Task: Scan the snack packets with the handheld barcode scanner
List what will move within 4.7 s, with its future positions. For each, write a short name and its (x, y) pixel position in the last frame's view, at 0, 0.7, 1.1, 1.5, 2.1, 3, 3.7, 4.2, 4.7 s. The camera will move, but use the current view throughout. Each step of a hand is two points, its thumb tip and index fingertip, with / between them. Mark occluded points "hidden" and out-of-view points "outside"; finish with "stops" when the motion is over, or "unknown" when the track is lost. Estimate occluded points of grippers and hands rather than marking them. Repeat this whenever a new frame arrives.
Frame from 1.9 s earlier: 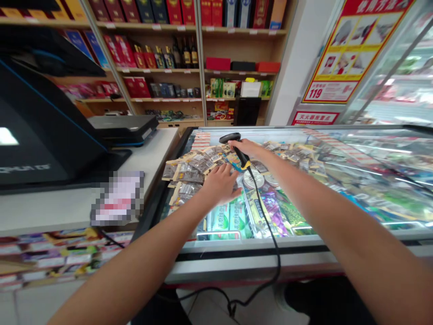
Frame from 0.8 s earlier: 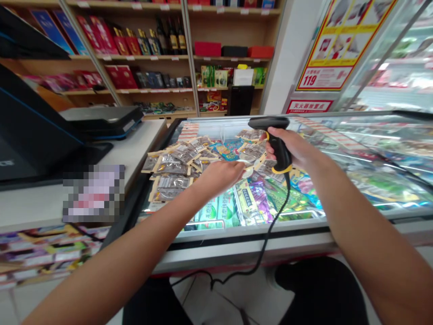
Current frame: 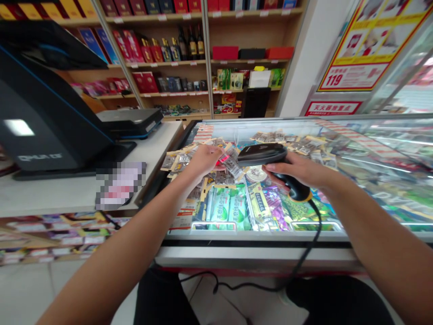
black handheld barcode scanner: (274, 162) (282, 158) (275, 162) (284, 151) (287, 160) (287, 166) (284, 161) (288, 156) (290, 156)
brown snack packet: (229, 161) (201, 153) hidden hidden hidden hidden hidden hidden hidden
brown snack packet: hidden hidden hidden (259, 164) (242, 155) (231, 151) stops
brown snack packet: hidden hidden hidden hidden hidden hidden (258, 171) (252, 167) (244, 160)
left hand: (226, 150)/(227, 158) (201, 150)/(204, 152) (211, 151)/(214, 148) (252, 196)/(261, 182) (259, 188)/(251, 169) (261, 187)/(256, 173) (272, 212)/(260, 176) (272, 205)/(252, 170) (288, 225)/(284, 190)
right hand: (264, 168)/(276, 180) (269, 159)/(281, 165) (263, 161)/(270, 165) (270, 149)/(273, 155) (271, 155)/(280, 171) (271, 168)/(281, 171) (269, 155)/(279, 172) (274, 151)/(281, 167) (276, 149)/(281, 167)

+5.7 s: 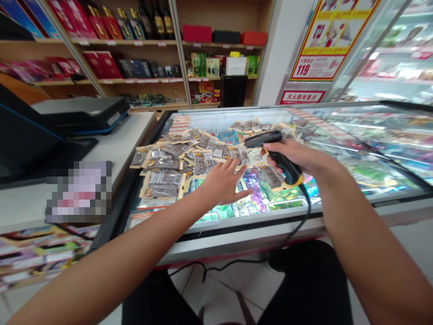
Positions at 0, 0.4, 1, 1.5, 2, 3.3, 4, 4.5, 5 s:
black handheld barcode scanner: (273, 149) (280, 163) (286, 165) (280, 168) (271, 168) (262, 147) (245, 139) (248, 135) (265, 130)
brown snack packet: (254, 157) (247, 159) (245, 160) (233, 156) (214, 141) hidden hidden hidden hidden
brown snack packet: (271, 177) (271, 177) (271, 177) (271, 177) hidden (252, 168) (198, 128) (196, 127) (169, 123)
left hand: (253, 192)/(247, 165) (253, 191)/(248, 164) (252, 187)/(248, 165) (241, 165)/(237, 149) (222, 154)/(220, 132) (255, 169)/(239, 157) (198, 128)/(192, 122) (193, 128)/(186, 117) (185, 135)/(177, 123)
right hand: (261, 146)/(268, 156) (268, 162)/(275, 173) (274, 163)/(279, 174) (268, 166)/(274, 175) (258, 172)/(272, 187) (253, 142)/(257, 154) (239, 155)/(246, 152) (240, 150)/(249, 149) (259, 142)/(264, 145)

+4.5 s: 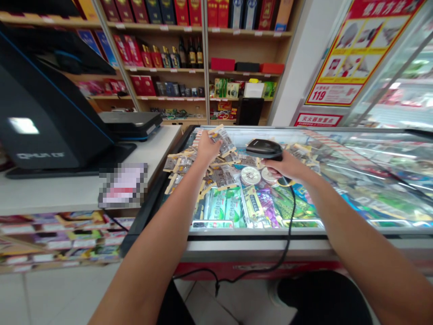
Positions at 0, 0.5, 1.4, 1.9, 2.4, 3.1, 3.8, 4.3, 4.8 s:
black handheld barcode scanner: (267, 152) (282, 148) (273, 154) (266, 144) (264, 151) (298, 147) (286, 138) (274, 150) (270, 151)
brown snack packet: (224, 142) (204, 138) hidden hidden hidden hidden hidden hidden hidden
brown snack packet: hidden hidden (258, 164) (244, 149) hidden hidden hidden hidden hidden
brown snack packet: hidden hidden hidden hidden hidden (291, 163) (272, 154) (230, 135) (229, 134)
left hand: (217, 142)/(213, 132) (211, 147)/(205, 136) (253, 172)/(253, 174) (242, 150)/(241, 146) unknown
right hand: (259, 164)/(267, 164) (276, 159)/(281, 162) (269, 169)/(271, 161) (258, 157)/(261, 153) (258, 165)/(262, 165) (289, 156)/(296, 156) (277, 151)/(280, 148) (265, 157)/(268, 160) (261, 163)/(263, 162)

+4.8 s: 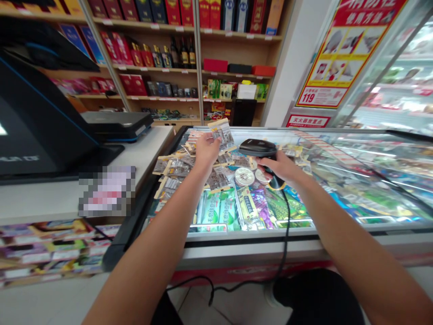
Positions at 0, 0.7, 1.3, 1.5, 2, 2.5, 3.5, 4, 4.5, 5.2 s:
black handheld barcode scanner: (262, 153) (276, 150) (272, 148) (270, 147) (267, 154) (267, 154) (303, 146) (302, 144) (293, 141) (269, 157)
brown snack packet: hidden hidden (257, 160) (253, 154) (228, 147) (228, 146) hidden hidden hidden hidden
brown snack packet: hidden hidden hidden hidden hidden hidden (284, 157) (284, 156) (267, 151) (235, 148)
left hand: (219, 138)/(218, 136) (235, 169)/(237, 168) (259, 166)/(255, 168) (248, 159)/(248, 165) (216, 142)/(219, 149) (216, 141)/(217, 149) (199, 142)/(198, 136) (225, 147)/(230, 146) (246, 151)/(247, 154) (225, 144)/(225, 147)
right hand: (254, 164)/(256, 164) (273, 163)/(279, 162) (258, 155)/(264, 152) (257, 155)/(260, 151) (256, 165)/(260, 162) (258, 166)/(262, 165) (293, 151)/(297, 154) (291, 155)/(296, 153) (279, 153)/(282, 145) (265, 173)/(265, 164)

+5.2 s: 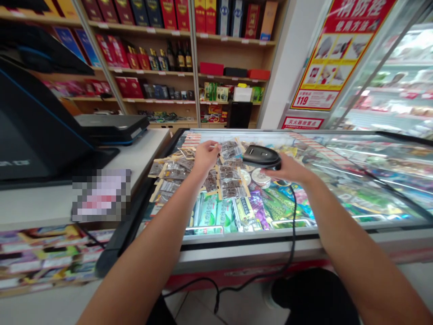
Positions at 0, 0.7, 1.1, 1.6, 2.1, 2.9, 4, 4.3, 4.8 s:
black handheld barcode scanner: (264, 159) (258, 169) (286, 142) (283, 152) (303, 144) (274, 155) (295, 152) (291, 154) (278, 141)
brown snack packet: (231, 151) (229, 157) (214, 150) (212, 161) hidden hidden hidden hidden hidden
brown snack packet: hidden hidden hidden hidden (287, 153) (225, 154) (191, 144) hidden hidden
brown snack packet: hidden hidden hidden hidden hidden hidden hidden (282, 166) (258, 146)
left hand: (221, 147)/(221, 149) (221, 150)/(223, 153) (204, 140)/(206, 137) (200, 146)/(202, 141) (231, 157)/(234, 157) (220, 148)/(218, 148) (195, 144)/(192, 138) (207, 146)/(208, 144) (235, 145)/(235, 152)
right hand: (260, 174)/(260, 166) (261, 179)/(260, 178) (279, 153)/(282, 155) (274, 164)/(285, 161) (287, 153)/(291, 149) (265, 163)/(271, 164) (288, 162)/(293, 161) (283, 164)/(290, 163) (264, 154)/(271, 153)

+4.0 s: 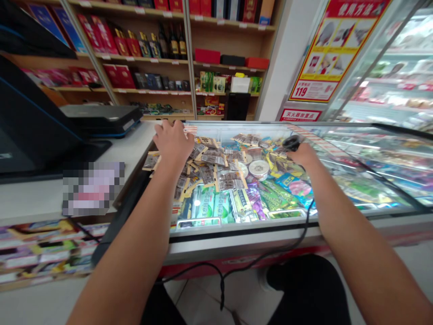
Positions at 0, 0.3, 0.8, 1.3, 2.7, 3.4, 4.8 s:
black handheld barcode scanner: (292, 144) (288, 146) (275, 131) (262, 145) hidden (260, 138) (260, 134)
brown snack packet: hidden (279, 158) (255, 137) (218, 136) hidden hidden hidden
left hand: (190, 135)/(187, 129) (203, 138)/(203, 135) (231, 136)/(232, 144) (214, 133)/(211, 132) (215, 144)/(221, 144) (225, 140)/(226, 144) (208, 142)/(207, 136)
right hand: (285, 154)/(289, 153) (279, 156)/(286, 155) (262, 146)/(268, 145) (254, 159)/(258, 158) unknown

